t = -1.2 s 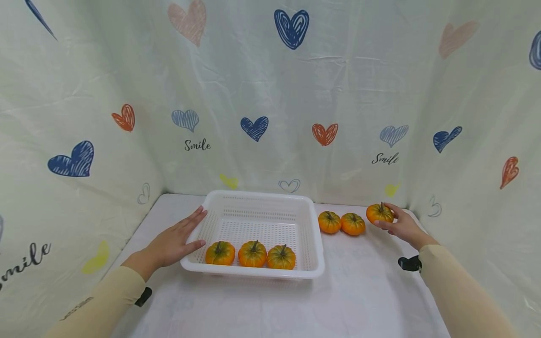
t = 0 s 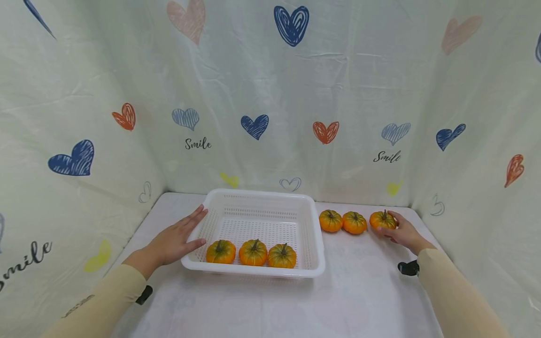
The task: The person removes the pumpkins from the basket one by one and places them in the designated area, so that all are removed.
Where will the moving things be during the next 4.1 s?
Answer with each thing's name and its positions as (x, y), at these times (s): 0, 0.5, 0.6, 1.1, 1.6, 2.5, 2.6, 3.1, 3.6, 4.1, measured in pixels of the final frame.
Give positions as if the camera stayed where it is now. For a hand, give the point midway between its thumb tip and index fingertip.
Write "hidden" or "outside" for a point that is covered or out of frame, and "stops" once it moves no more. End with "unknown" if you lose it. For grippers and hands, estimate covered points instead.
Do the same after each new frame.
right hand: (384, 222) (381, 223) (381, 223) (380, 224) (381, 224) (397, 218) (395, 211) (363, 186) (318, 182) (286, 189)

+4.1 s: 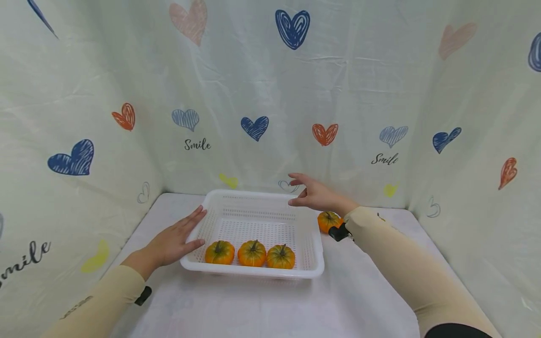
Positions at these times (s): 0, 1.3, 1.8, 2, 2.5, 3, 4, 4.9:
small orange pumpkin: (252, 254) (252, 254) (252, 254) (252, 254) (252, 253) (252, 249) (251, 247) (260, 220)
right hand: (286, 190) (248, 224) (248, 239) (248, 245) (248, 253) (248, 249) (247, 248) (256, 220)

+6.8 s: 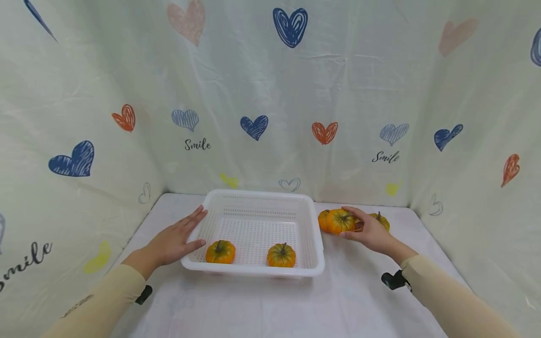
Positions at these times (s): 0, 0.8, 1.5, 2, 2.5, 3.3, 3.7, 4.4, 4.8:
small orange pumpkin: (340, 223) (337, 241) stops
right hand: (340, 223) (336, 240) (336, 243) (337, 243) (338, 244) (350, 240) (345, 217) (285, 214) (264, 227)

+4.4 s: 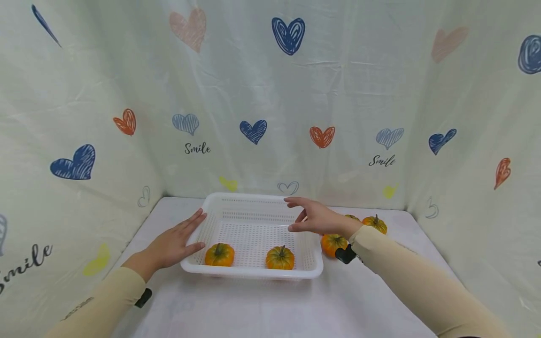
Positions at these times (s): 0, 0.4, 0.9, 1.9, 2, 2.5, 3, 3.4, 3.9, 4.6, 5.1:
small orange pumpkin: (280, 259) (280, 259) (280, 259) (255, 259) (251, 258) (247, 257) (246, 257) (246, 257) (247, 256) (250, 239) (256, 221)
right hand: (283, 216) (263, 229) (263, 244) (245, 250) (243, 249) (245, 252) (244, 259) (243, 260) (243, 259) (244, 241) (250, 222)

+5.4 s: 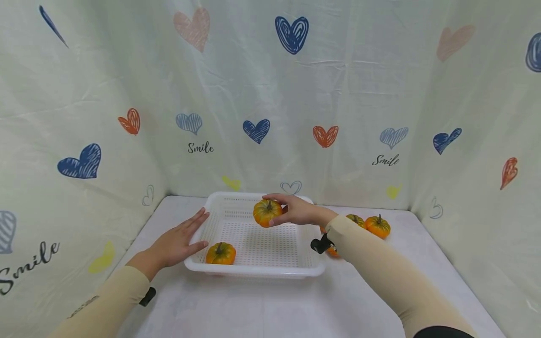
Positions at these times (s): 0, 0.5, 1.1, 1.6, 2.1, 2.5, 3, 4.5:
small orange pumpkin: (268, 213) (296, 207) (339, 208) (356, 223) (363, 234) (368, 239) (365, 245) (363, 245)
right hand: (263, 213) (294, 205) (338, 208) (356, 223) (365, 235) (368, 240) (366, 246) (365, 249)

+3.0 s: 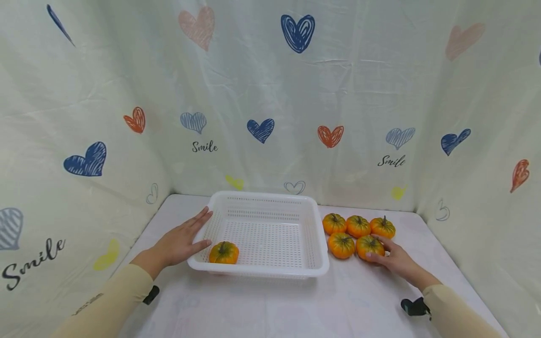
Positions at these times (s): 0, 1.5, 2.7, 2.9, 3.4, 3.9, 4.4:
right hand: (370, 248) (369, 251) (382, 249) (388, 242) (375, 208) (323, 189) (282, 191)

